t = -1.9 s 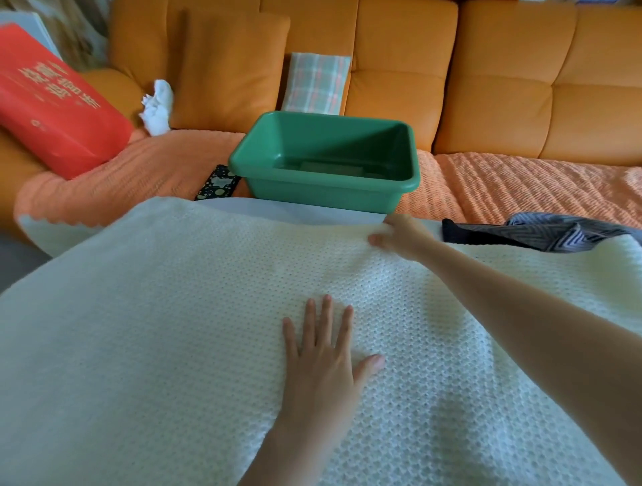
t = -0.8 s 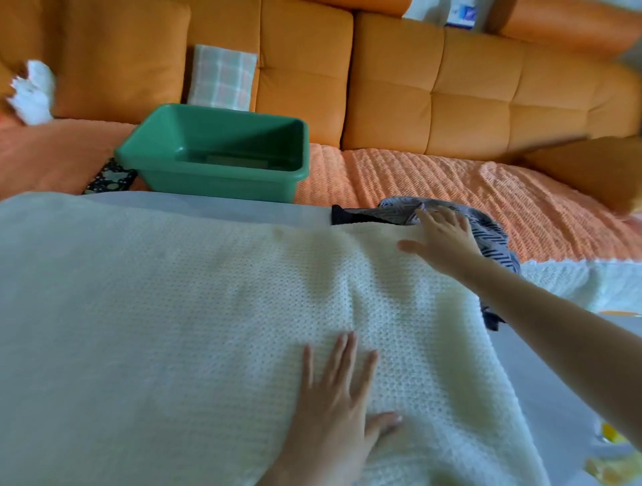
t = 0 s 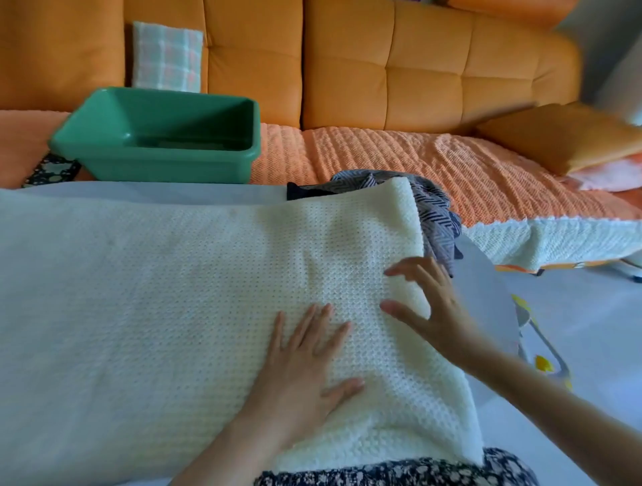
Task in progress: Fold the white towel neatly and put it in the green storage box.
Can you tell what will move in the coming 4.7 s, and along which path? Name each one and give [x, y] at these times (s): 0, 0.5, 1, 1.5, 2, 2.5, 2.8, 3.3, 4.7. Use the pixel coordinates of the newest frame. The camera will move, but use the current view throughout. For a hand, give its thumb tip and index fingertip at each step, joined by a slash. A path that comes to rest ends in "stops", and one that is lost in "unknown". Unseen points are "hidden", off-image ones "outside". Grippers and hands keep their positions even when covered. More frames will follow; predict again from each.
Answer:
white knitted towel: [186, 326] [172, 345] [180, 330] [218, 329] [219, 329] [77, 326] outside outside outside
left hand: [367, 375]/[353, 310] [384, 465]/[385, 425] [425, 427]/[420, 369] [493, 354]/[433, 318] [407, 332]/[406, 324] [180, 305]/[190, 297] outside outside [121, 333]/[82, 328]
right hand: [380, 302]/[381, 273] [470, 433]/[467, 423] [433, 376]/[443, 345] [453, 264]/[448, 269] [393, 220]/[410, 239] [258, 167]/[270, 163] [79, 134]/[102, 132] outside [132, 214]/[190, 193]

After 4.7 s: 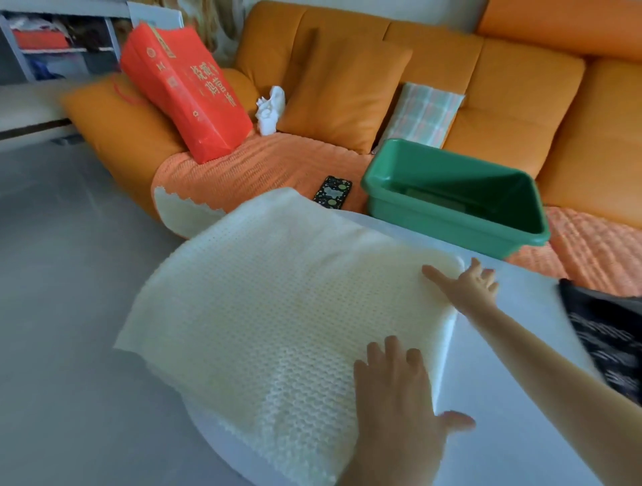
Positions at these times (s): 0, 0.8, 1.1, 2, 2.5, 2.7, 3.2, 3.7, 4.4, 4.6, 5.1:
white knitted towel: [291, 316] [436, 391] [464, 404] [503, 426] [487, 413] [476, 418] [459, 391] [496, 438] [546, 470] [544, 473] outside
left hand: [491, 433]/[417, 388] outside/[627, 454] outside [300, 377]/[288, 373] [300, 360]/[287, 355] [312, 339]/[298, 344] [342, 341]/[331, 302] [409, 388]/[378, 328] outside outside outside
right hand: [424, 269]/[472, 262] [616, 343]/[626, 345] [633, 371]/outside outside/[338, 407] [354, 367]/[344, 360] [366, 298]/[354, 265] [342, 276]/[349, 251] [397, 340]/[401, 297] outside outside outside

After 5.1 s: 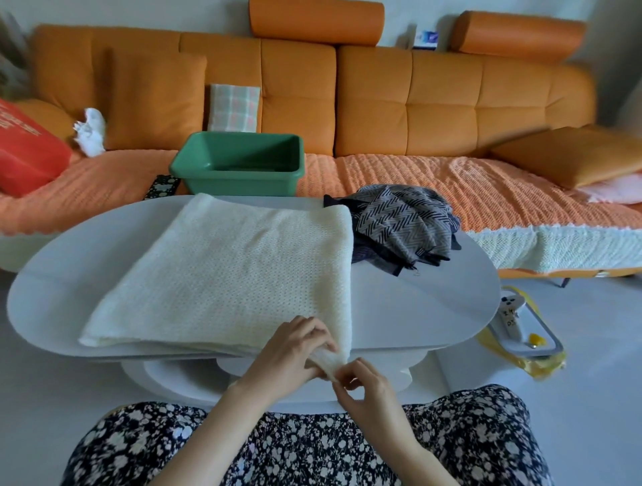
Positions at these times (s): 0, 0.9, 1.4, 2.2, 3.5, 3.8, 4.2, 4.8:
white knitted towel: [246, 271] [243, 272] [239, 272] [176, 258] [206, 259] [205, 268] stops
left hand: [332, 372]/[336, 348] [344, 312]/[321, 291] [316, 297]/[314, 285] [110, 255]/[115, 248] [170, 288]/[150, 302] [151, 294]/[137, 304] [186, 269]/[183, 245] [207, 377]/[201, 303]
right hand: [333, 386]/[336, 387] [345, 245]/[348, 257] [327, 226]/[342, 239] [183, 165]/[191, 168] [233, 274]/[261, 263] [230, 287]/[268, 253] [212, 282]/[225, 243] [247, 366]/[238, 302]

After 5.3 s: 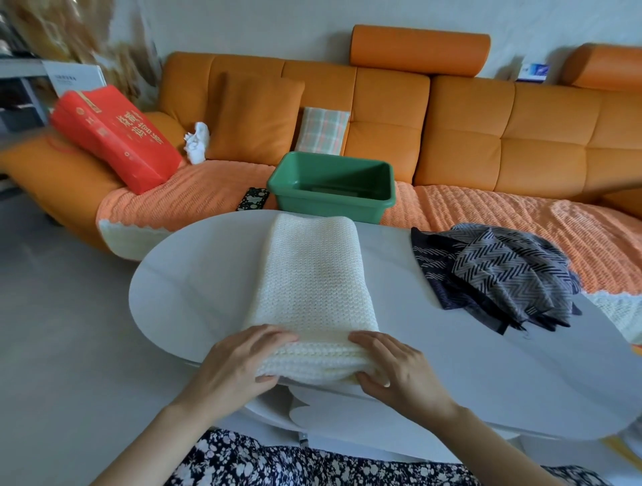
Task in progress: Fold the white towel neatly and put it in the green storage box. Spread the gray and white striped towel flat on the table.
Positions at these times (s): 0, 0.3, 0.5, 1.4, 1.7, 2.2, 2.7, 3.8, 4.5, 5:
white knitted towel: [313, 291] [321, 297] [329, 296] [323, 254] [317, 253] [316, 249] [325, 143] [317, 179] stops
left hand: [276, 394]/[297, 339] [303, 373]/[316, 328] [312, 349]/[318, 306] [303, 239]/[293, 225] [297, 231]/[273, 215] [295, 229]/[292, 234] [302, 122]/[292, 127] [294, 175]/[283, 166] [328, 179]/[325, 173] [401, 270]/[401, 269]
right hand: [355, 373]/[351, 337] [364, 397]/[371, 341] [382, 382]/[389, 331] [346, 204]/[365, 202] [344, 234]/[358, 219] [341, 230]/[347, 241] [355, 128]/[361, 131] [329, 182]/[339, 195] [355, 174]/[363, 159] [450, 277]/[459, 258]

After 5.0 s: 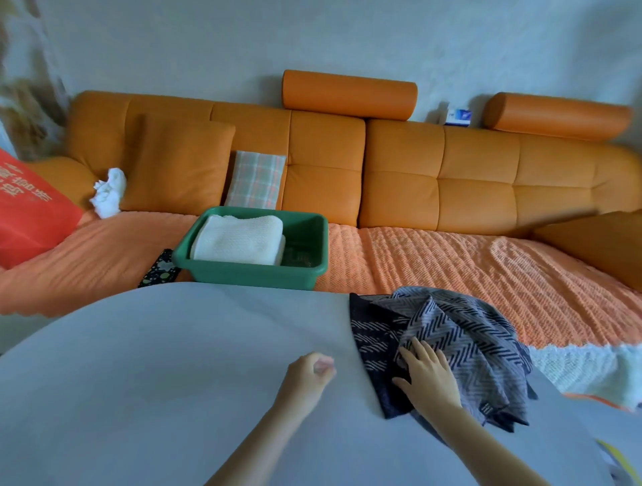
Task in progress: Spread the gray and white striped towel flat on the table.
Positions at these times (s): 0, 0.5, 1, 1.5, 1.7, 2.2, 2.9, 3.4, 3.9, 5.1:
gray and white zigzag striped towel: [446, 351] [439, 342] [397, 359] [385, 366] [389, 369] [401, 371] [387, 379] [339, 388] [301, 402] [260, 403]
left hand: [331, 369]/[333, 364] [339, 371]/[343, 380] [278, 438]/[274, 427] [199, 444]/[169, 429] [195, 470]/[175, 449] [156, 445]/[161, 439] [83, 478]/[87, 484] outside [7, 465]/outside [9, 435]/outside
right hand: [392, 368]/[400, 339] [400, 357]/[396, 359] outside/[322, 447] outside [256, 433]/[255, 402] [239, 394]/[243, 395] [212, 376]/[215, 355] [161, 391]/[155, 386] [146, 349]/[186, 349] [35, 396]/[49, 357]

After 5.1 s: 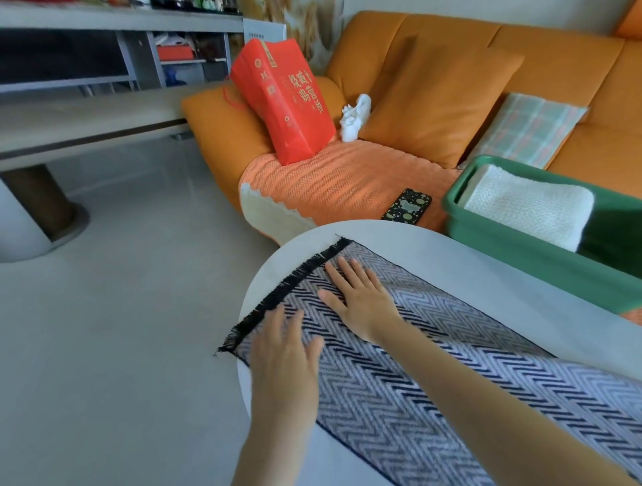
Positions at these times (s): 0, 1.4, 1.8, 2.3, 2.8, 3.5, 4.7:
gray and white zigzag striped towel: [431, 386] [391, 354] [391, 344] [414, 353] [462, 371] [505, 397] outside
left hand: [321, 324]/[299, 298] [328, 314]/[310, 275] [325, 299]/[299, 268] [310, 298]/[288, 269] [431, 357]/[407, 300] [532, 405]/[497, 343] outside
right hand: [322, 291]/[330, 259] [354, 242]/[369, 243] [347, 225]/[358, 223] [336, 262]/[341, 239] [427, 297]/[425, 267] [583, 425]/[560, 360] outside

